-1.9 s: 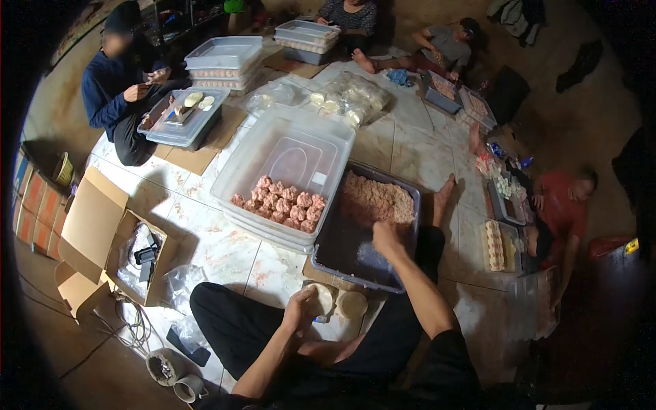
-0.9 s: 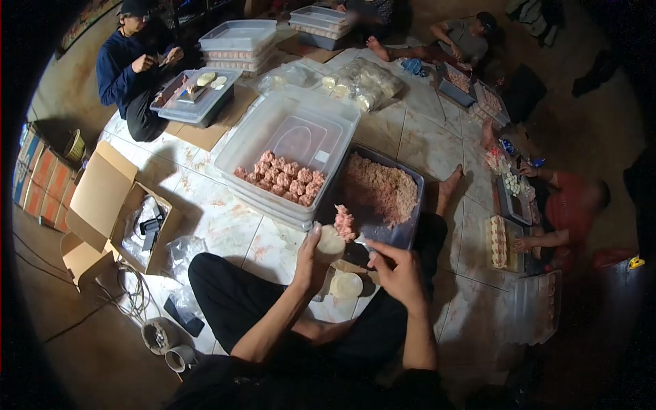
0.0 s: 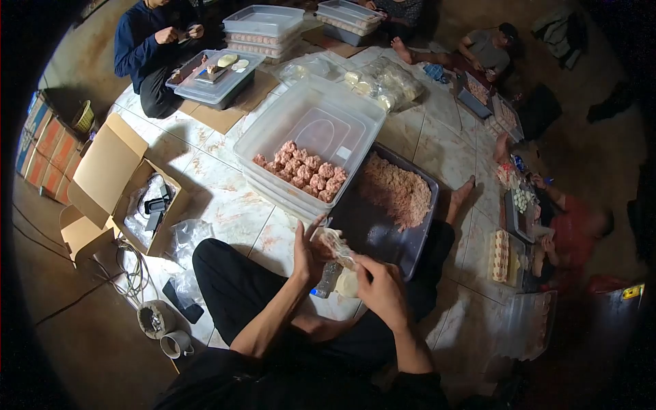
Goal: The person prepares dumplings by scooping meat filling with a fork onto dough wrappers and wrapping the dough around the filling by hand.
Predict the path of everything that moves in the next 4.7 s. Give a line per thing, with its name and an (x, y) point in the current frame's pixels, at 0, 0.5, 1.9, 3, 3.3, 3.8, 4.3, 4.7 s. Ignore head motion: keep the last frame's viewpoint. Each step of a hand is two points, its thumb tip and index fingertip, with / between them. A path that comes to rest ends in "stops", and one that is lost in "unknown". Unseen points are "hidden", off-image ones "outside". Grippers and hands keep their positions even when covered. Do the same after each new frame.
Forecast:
metal fork with blue handle: (346, 254) hidden (351, 226) (366, 271) (369, 270) (377, 272) (368, 264) (364, 265)
round dough wrapper / meat dumpling: (328, 243) (330, 258) (336, 263) (338, 254) (333, 245) (321, 248) (331, 249) (337, 252)
left hand: (298, 220)/(330, 221) (311, 238)/(335, 243) (344, 265)/(343, 257) (356, 273)/(345, 253) (361, 263)/(341, 251) (349, 257)/(334, 255) (353, 265)/(341, 256) (346, 254)/(341, 241)
right hand: (358, 268)/(354, 258) (373, 208)/(377, 206) (364, 247)/(365, 249) (377, 281)/(375, 278) (378, 281)/(376, 275) (390, 278)/(390, 275) (381, 272)/(383, 272) (371, 279)/(369, 276)

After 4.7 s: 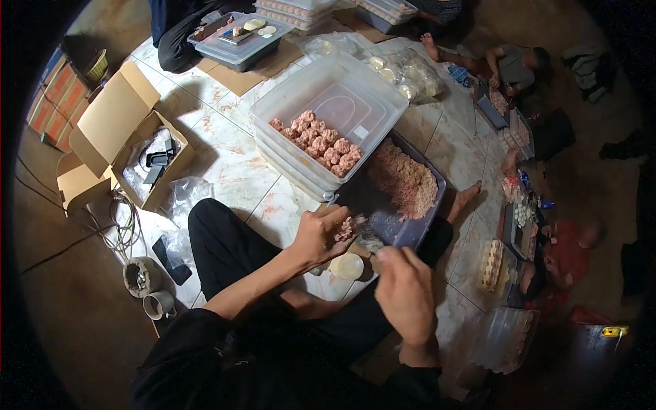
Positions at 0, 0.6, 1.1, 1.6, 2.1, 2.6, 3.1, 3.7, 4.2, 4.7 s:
metal fork with blue handle: (373, 245) (364, 251) (394, 183) hidden hidden hidden (386, 215) (398, 214) (382, 221) (365, 228)
round dough wrapper / meat dumpling: (343, 229) (348, 240) (323, 237) (322, 245) stops
round dough wrapper / meat dumpling: hidden hidden hidden hidden hidden (353, 263) (328, 232) (307, 208) (316, 224) (324, 211)
left hand: (353, 232)/(350, 218) (363, 238)/(345, 235) (338, 243)/(325, 242) (320, 251)/(324, 236) (351, 275)/(358, 261) (353, 279)/(359, 273) (323, 216)/(336, 221) (328, 202)/(321, 209) (305, 207)/(321, 211) (310, 189)/(334, 201)
right hand: (378, 261)/(376, 257) (390, 254)/(386, 252) (380, 196)/(382, 193) (379, 193)/(379, 193) (379, 196)/(377, 190) (385, 191)/(385, 192) (394, 221)/(392, 219) (399, 232)/(399, 232) (371, 190)/(372, 189) (381, 237)/(378, 233)

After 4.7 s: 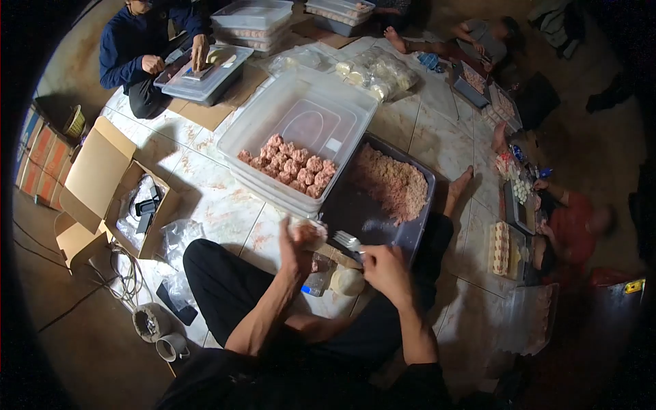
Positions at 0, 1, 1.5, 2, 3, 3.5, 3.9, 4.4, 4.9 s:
metal fork with blue handle: (353, 244) (335, 253) (327, 266) (332, 268) (340, 273) (349, 235) (354, 261) (358, 275) (354, 276)
round dough wrapper / meat dumpling: (308, 234) (313, 239) (312, 248) (308, 244) (311, 261) (328, 266) (330, 266) (311, 261) (326, 258)
left hand: (289, 215)/(317, 221) (282, 220)/(320, 226) (267, 228)/(308, 237) (277, 226)/(309, 230) (290, 234)/(323, 244) (335, 271)/(334, 263) (335, 272)/(331, 260) (339, 276)/(326, 247) (350, 275)/(332, 260)
right hand: (370, 251)/(367, 246) (351, 259)/(346, 249) (340, 273)/(338, 267) (358, 191)/(359, 190) (350, 278)/(352, 271) (357, 258)/(359, 261) (359, 278)/(358, 272) (367, 284)/(365, 279) (368, 288)/(364, 282)

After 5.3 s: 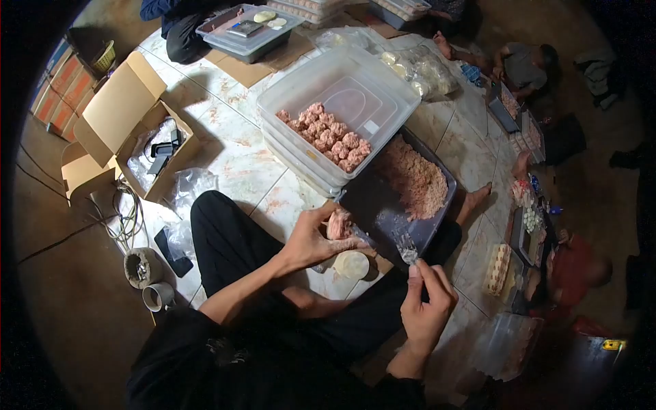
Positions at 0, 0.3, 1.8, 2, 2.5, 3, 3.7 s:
metal fork with blue handle: (410, 256) (358, 261) (378, 226) (378, 226) (383, 218) (347, 246) (418, 191)
round dough wrapper / meat dumpling: hidden hidden hidden (359, 253) (322, 235) (329, 227) (338, 240)
round dough wrapper / meat dumpling: (338, 224) (347, 243) (296, 221) (324, 239) hidden hidden hidden
left hand: (360, 246)/(350, 223) (350, 248)/(345, 234) (315, 226)/(308, 221) (318, 249)/(326, 229) (337, 244)/(329, 232) (343, 235)/(333, 227) (346, 249)/(333, 240)
right hand: (402, 270)/(402, 263) (377, 269)/(377, 266) (337, 239)/(337, 228) (356, 256)/(360, 239) (378, 215)/(386, 212) (369, 253)/(369, 250) (426, 201)/(427, 193)

